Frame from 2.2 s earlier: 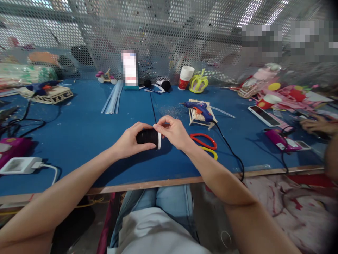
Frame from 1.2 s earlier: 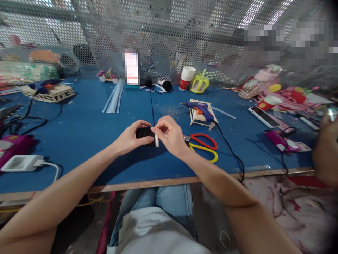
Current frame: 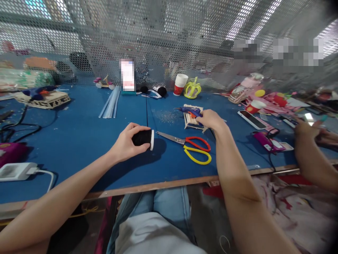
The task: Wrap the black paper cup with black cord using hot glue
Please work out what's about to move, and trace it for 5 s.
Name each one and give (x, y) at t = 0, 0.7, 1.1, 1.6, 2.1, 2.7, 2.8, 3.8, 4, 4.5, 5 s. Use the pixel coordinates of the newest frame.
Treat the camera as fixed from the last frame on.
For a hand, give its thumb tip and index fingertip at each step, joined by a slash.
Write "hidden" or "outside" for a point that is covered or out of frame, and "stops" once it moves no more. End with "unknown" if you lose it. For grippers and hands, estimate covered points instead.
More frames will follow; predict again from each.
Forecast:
black cord-wrapped paper cup: (143, 138) (141, 133) (138, 130) (138, 131) (139, 131) (140, 132) stops
blue hot glue gun: (193, 111) (186, 111) (173, 127) (170, 129) (171, 129) (172, 127) stops
left hand: (148, 144)/(150, 130) (148, 139)/(146, 125) (144, 135)/(141, 122) (145, 136)/(142, 122) (146, 136)/(142, 122) (146, 140)/(145, 124) (146, 140)/(146, 125) (147, 143)/(149, 126) (147, 142)/(148, 125) (147, 142)/(148, 126) (146, 140)/(146, 124)
right hand: (197, 117)/(199, 119) (183, 122)/(183, 123) (170, 135)/(170, 134) (168, 136)/(167, 133) (169, 137)/(169, 136) (170, 134)/(169, 133) stops

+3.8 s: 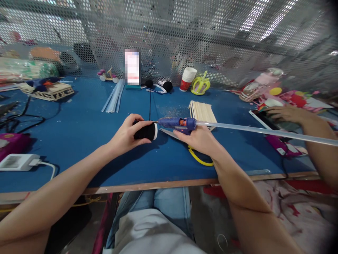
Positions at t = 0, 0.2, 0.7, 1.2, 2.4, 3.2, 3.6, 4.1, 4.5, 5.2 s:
blue hot glue gun: (179, 123) (180, 123) (181, 123) (180, 125) (178, 126) (177, 123) (178, 123) (196, 105) (198, 107) (203, 110)
left hand: (150, 140)/(152, 122) (150, 139)/(152, 122) (149, 140)/(152, 122) (149, 137)/(149, 120) (148, 135)/(146, 118) (150, 139)/(152, 123) (150, 139)/(151, 122) (149, 136)/(149, 120) (149, 136)/(149, 120) (152, 145)/(154, 125)
right hand: (175, 131)/(174, 128) (175, 131)/(174, 127) (175, 131)/(174, 129) (175, 132)/(175, 130) (176, 135)/(172, 132) (173, 131)/(172, 127) (174, 131)/(172, 127) (191, 113)/(193, 116) (199, 109)/(205, 114) (149, 112)/(150, 120)

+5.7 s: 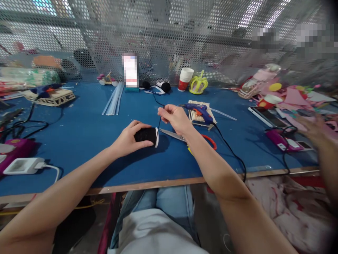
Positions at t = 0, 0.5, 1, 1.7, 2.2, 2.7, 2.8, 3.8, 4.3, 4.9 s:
black cord-wrapped paper cup: (147, 136) (148, 138) (148, 137) (142, 129) (142, 129) (144, 130) (145, 130) (152, 140) (148, 135) (147, 131)
black cord: (161, 115) (161, 110) (157, 107) (156, 111) (154, 110) (153, 109) (152, 108) (149, 112) (149, 105) (149, 105)
left hand: (152, 144)/(151, 127) (154, 149)/(154, 129) (153, 149)/(153, 128) (147, 131)/(143, 121) (147, 131)/(143, 121) (151, 139)/(147, 120) (150, 138)/(146, 118) (156, 147)/(152, 129) (154, 143)/(153, 125) (152, 139)/(150, 122)
right hand: (157, 108)/(161, 116) (153, 112)/(159, 120) (150, 118)/(159, 124) (156, 116)/(160, 124) (154, 129)/(156, 135) (154, 122)/(155, 128) (154, 121)/(155, 127) (155, 113)/(147, 119) (188, 97)/(183, 102) (200, 110)/(205, 114)

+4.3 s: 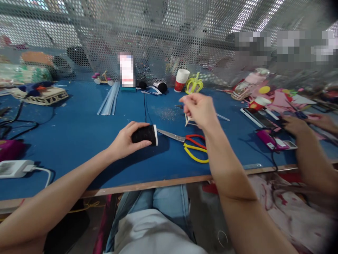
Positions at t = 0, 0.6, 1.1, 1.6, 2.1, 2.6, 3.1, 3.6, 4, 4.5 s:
black cord-wrapped paper cup: (145, 135) (143, 131) (142, 130) (138, 127) (138, 127) (139, 127) (139, 127) (141, 129) stops
blue hot glue gun: (182, 107) (193, 108) (190, 102) (174, 116) (173, 122) (173, 122) (174, 121) stops
left hand: (151, 143)/(150, 125) (149, 139)/(147, 122) (148, 137)/(146, 121) (144, 133)/(141, 119) (144, 132)/(141, 119) (145, 133)/(142, 119) (145, 135)/(143, 119) (146, 138)/(146, 121) (146, 138)/(146, 122) (146, 139)/(148, 124)
right hand: (184, 98)/(180, 102) (196, 111)/(200, 114) (192, 107)/(194, 109) (172, 127)/(171, 129) (171, 130)/(173, 131) (171, 130)/(172, 131) (171, 129)/(174, 131) (172, 127)/(177, 131) stops

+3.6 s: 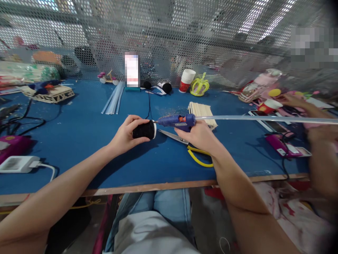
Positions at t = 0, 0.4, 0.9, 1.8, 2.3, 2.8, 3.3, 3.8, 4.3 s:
left hand: (149, 139)/(150, 122) (148, 139)/(150, 122) (149, 140)/(151, 124) (148, 135)/(146, 120) (148, 137)/(148, 121) (149, 139)/(151, 124) (149, 137)/(149, 121) (147, 134)/(145, 119) (147, 133)/(144, 118)

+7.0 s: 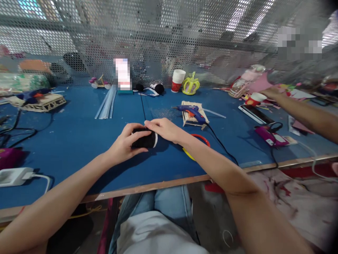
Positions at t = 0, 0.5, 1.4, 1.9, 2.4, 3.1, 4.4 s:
black cord-wrapped paper cup: (145, 139) (147, 141) (144, 145) (145, 146) (145, 143) (146, 142) (139, 131)
black cord: (144, 110) (146, 111) (162, 120) (158, 116) (153, 112) (152, 113) (145, 109)
left hand: (147, 150)/(151, 133) (149, 153)/(149, 131) (147, 146)/(145, 138) (149, 153)/(146, 137) (149, 155)/(146, 134) (149, 156)/(146, 134) (144, 137)/(140, 122)
right hand: (144, 123)/(147, 133) (149, 122)/(150, 133) (160, 111)/(164, 117) (154, 117)/(160, 122) (151, 121)/(157, 126) (149, 124)/(156, 128) (145, 140)/(147, 139)

